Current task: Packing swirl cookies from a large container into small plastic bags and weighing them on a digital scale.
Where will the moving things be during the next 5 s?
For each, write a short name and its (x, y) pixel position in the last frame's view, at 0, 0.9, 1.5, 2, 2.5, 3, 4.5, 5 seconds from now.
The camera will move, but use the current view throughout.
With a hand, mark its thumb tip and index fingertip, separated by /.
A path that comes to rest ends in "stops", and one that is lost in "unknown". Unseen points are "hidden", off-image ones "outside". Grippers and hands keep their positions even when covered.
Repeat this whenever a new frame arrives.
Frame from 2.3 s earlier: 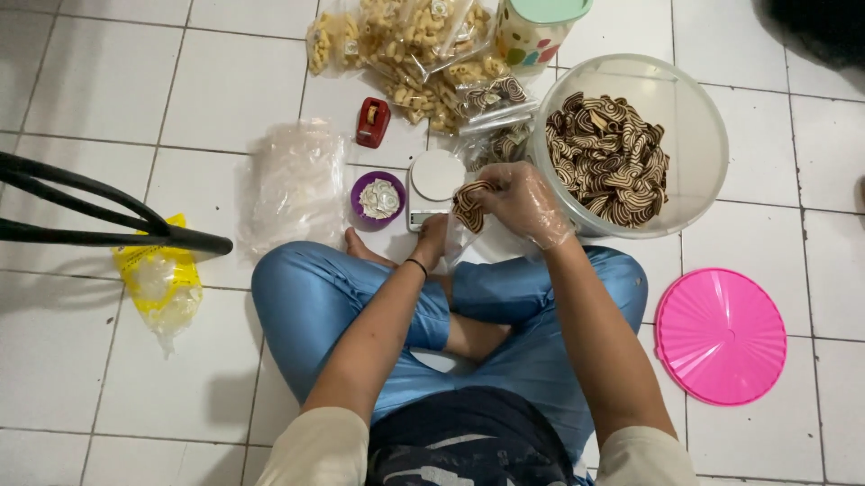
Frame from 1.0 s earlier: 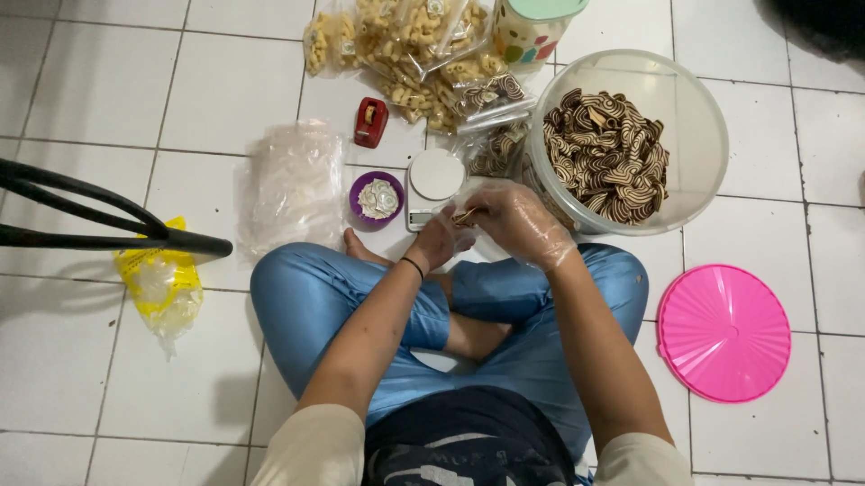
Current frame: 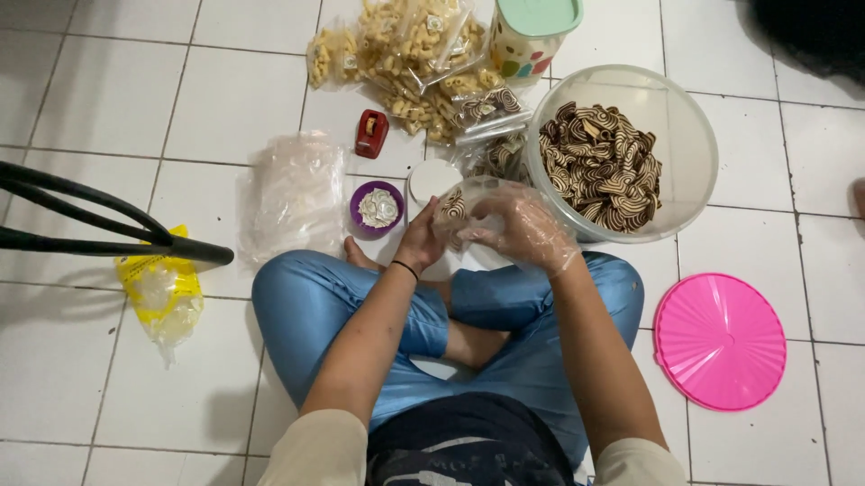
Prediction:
small clear plastic cookie bag: (459, 213) (449, 206) (476, 230) (465, 219) (447, 184) (430, 178) (430, 178) (430, 187)
left hand: (436, 192)/(455, 196) (426, 191)/(431, 188) (458, 215)/(464, 210) (446, 210)/(453, 216) (402, 192)/(401, 192) (402, 196)/(404, 195) (417, 216)/(410, 216) (423, 218)/(419, 219)
right hand: (469, 236)/(475, 220) (464, 220)/(465, 205) (502, 194)/(493, 210) (474, 215)/(483, 212) (473, 170)/(472, 171) (475, 174)/(483, 165) (468, 233)/(470, 226) (451, 187)/(455, 184)

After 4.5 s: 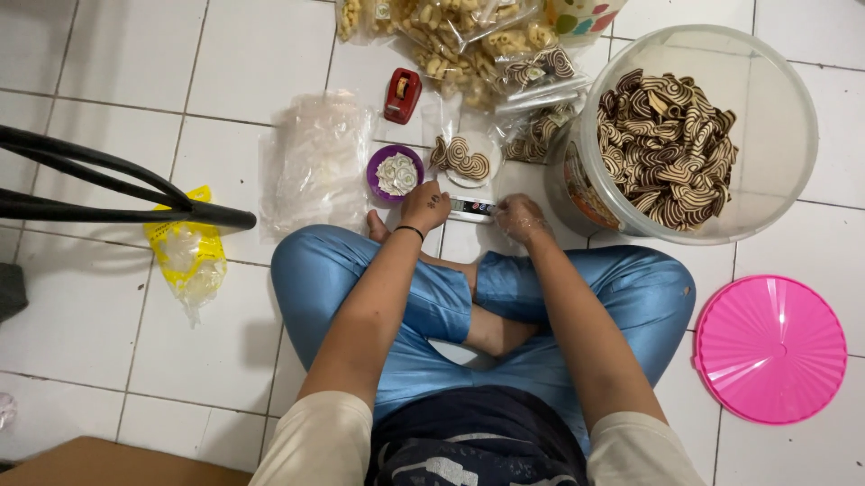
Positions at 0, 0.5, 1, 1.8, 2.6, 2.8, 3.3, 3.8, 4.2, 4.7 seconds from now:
small clear plastic cookie bag: (462, 151) (460, 159) (461, 168) (490, 194) (481, 183) (482, 182) (474, 181) (472, 176) (464, 173) (460, 170)
swirl cookie: hidden hidden hidden hidden hidden hidden (618, 137) (511, 170) hidden hidden
left hand: (443, 193)/(436, 190) (451, 193)/(446, 193) (432, 142)/(447, 168) (474, 162)/(475, 177) (465, 152)/(467, 167) (464, 153)/(467, 167) (450, 155)/(459, 168) (440, 151)/(457, 168) (421, 149)/(437, 150) (407, 155)/(432, 165)
right hand: (499, 213)/(501, 204) (483, 160)/(488, 156) (454, 203)/(458, 199) (515, 175)/(517, 172) (584, 174)/(592, 166) (591, 179)/(595, 170) (610, 150)/(608, 143) (519, 177)/(518, 162) (521, 164)/(539, 145) (496, 145)/(489, 148)

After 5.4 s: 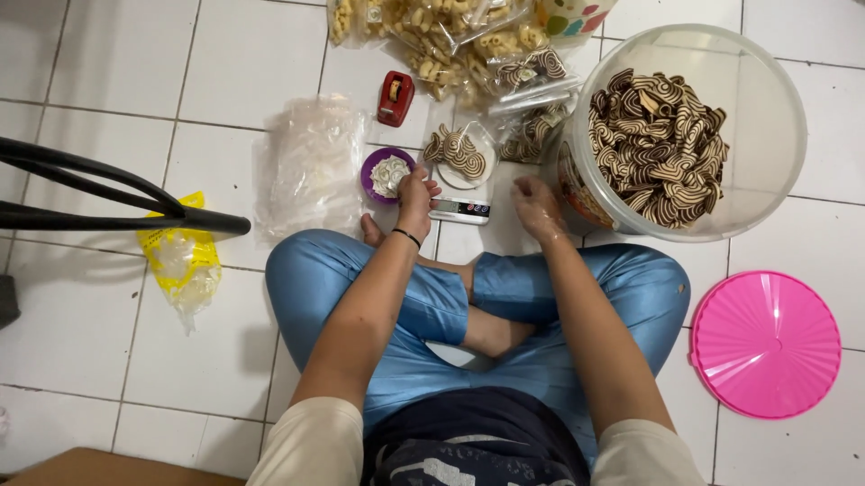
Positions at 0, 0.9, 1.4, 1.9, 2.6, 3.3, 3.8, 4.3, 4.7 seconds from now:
small clear plastic cookie bag: (457, 149) (457, 149) (448, 172) (458, 184) (475, 155) (471, 188) stops
left hand: (417, 165)/(425, 173) (424, 168)/(433, 180) (419, 159)/(418, 174) (420, 171)/(417, 186) (451, 192)/(450, 182) (464, 152)/(474, 171) (450, 152)/(459, 167) stops
right hand: (513, 188)/(516, 182) (482, 168)/(482, 152) (457, 211)/(455, 186) (451, 235)/(444, 204) (505, 192)/(527, 201) (474, 246)/(476, 232) (580, 158)/(587, 137) (598, 160)/(599, 155) (618, 174)/(620, 173)

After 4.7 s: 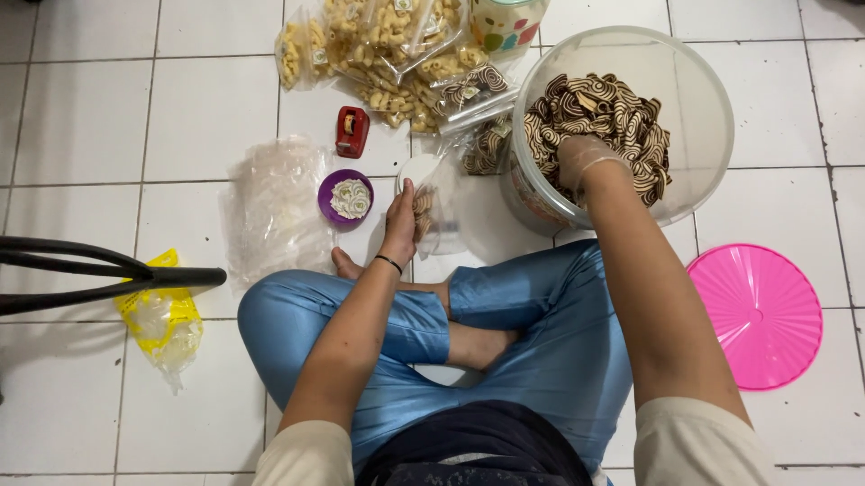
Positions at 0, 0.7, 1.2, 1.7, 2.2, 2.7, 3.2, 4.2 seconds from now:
small clear plastic cookie bag: (435, 205) (436, 203) (437, 201) (417, 192) (429, 180) stops
left hand: (408, 179)/(420, 193) (409, 176)/(421, 191) (406, 173)/(415, 186) (378, 172)/(388, 180) (382, 180)/(384, 192) (400, 194)/(396, 197) (400, 196)/(395, 199) (405, 199)/(401, 206)
right hand: (570, 180)/(574, 178) (535, 140)/(535, 127) (463, 189)/(454, 175) (439, 216)/(450, 197) (459, 159)/(463, 147) (483, 215)/(480, 206) (479, 215)/(479, 201) (447, 186)/(450, 182)

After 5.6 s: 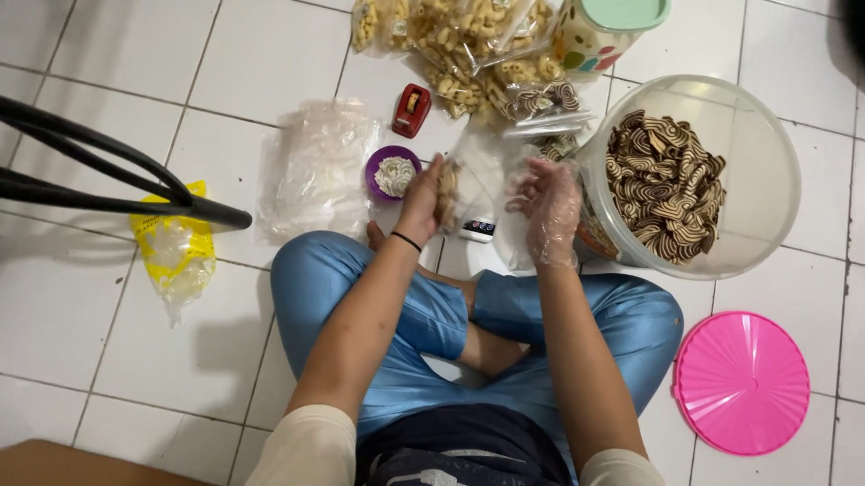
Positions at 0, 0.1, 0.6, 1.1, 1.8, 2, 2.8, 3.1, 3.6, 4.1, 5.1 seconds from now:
small clear plastic cookie bag: (465, 182) (444, 160) (327, 117) (373, 98) (381, 98) (383, 100) (385, 102) (387, 105) (389, 105) (408, 116) (433, 160)
small paper label: hidden hidden hidden hidden hidden hidden hidden hidden (404, 181) (475, 110) hidden
left hand: (437, 155)/(445, 172) (408, 131)/(421, 148) (301, 115)/(322, 115) (327, 82)/(345, 98) (330, 86)/(347, 105) (333, 84)/(349, 103) (337, 89)/(352, 106) (336, 91)/(351, 106) (341, 89)/(355, 106) (363, 95)/(374, 114) (406, 125)/(409, 141)
right hand: (540, 161)/(526, 160) (517, 164)/(508, 161) (412, 205)/(409, 190) (420, 188)/(423, 188) (390, 123)/(392, 100) (391, 122)/(392, 105) (410, 191)/(416, 192) (408, 188)/(405, 181) (412, 183)/(411, 181) (490, 109)/(501, 110) (430, 150)/(435, 152)

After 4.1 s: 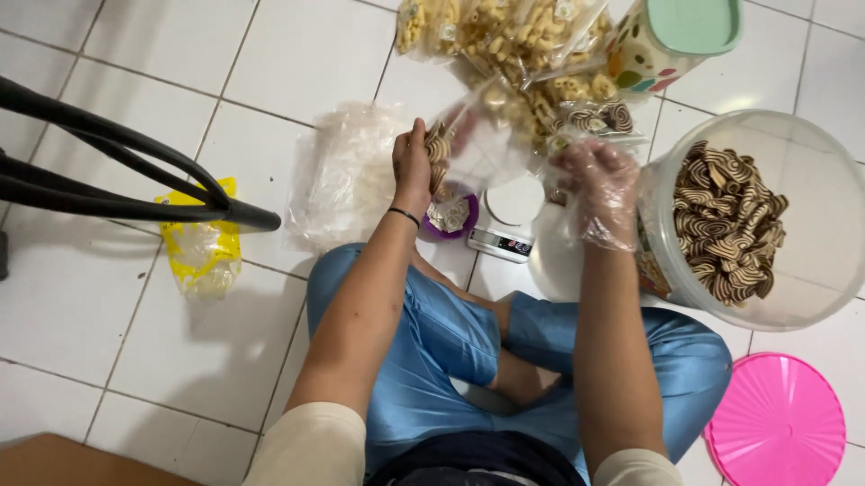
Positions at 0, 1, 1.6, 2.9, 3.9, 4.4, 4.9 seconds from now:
small clear plastic cookie bag: (468, 142) (492, 191) (520, 183) (523, 219) (523, 188) (524, 195) (521, 196)
small paper label: (551, 149) hidden hidden hidden hidden (544, 202) (539, 197)
left hand: (425, 118)/(430, 136) (465, 151)/(462, 164) (476, 195)/(483, 177) (504, 210)/(512, 205) (513, 184)/(509, 182) (519, 196)/(512, 179) (513, 188)/(511, 178)
right hand: (568, 149)/(580, 152) (497, 187)/(499, 186) (562, 168)/(563, 154) (611, 206)/(581, 222) (567, 207)/(557, 195) (545, 210)/(545, 200) (548, 200)/(551, 199)

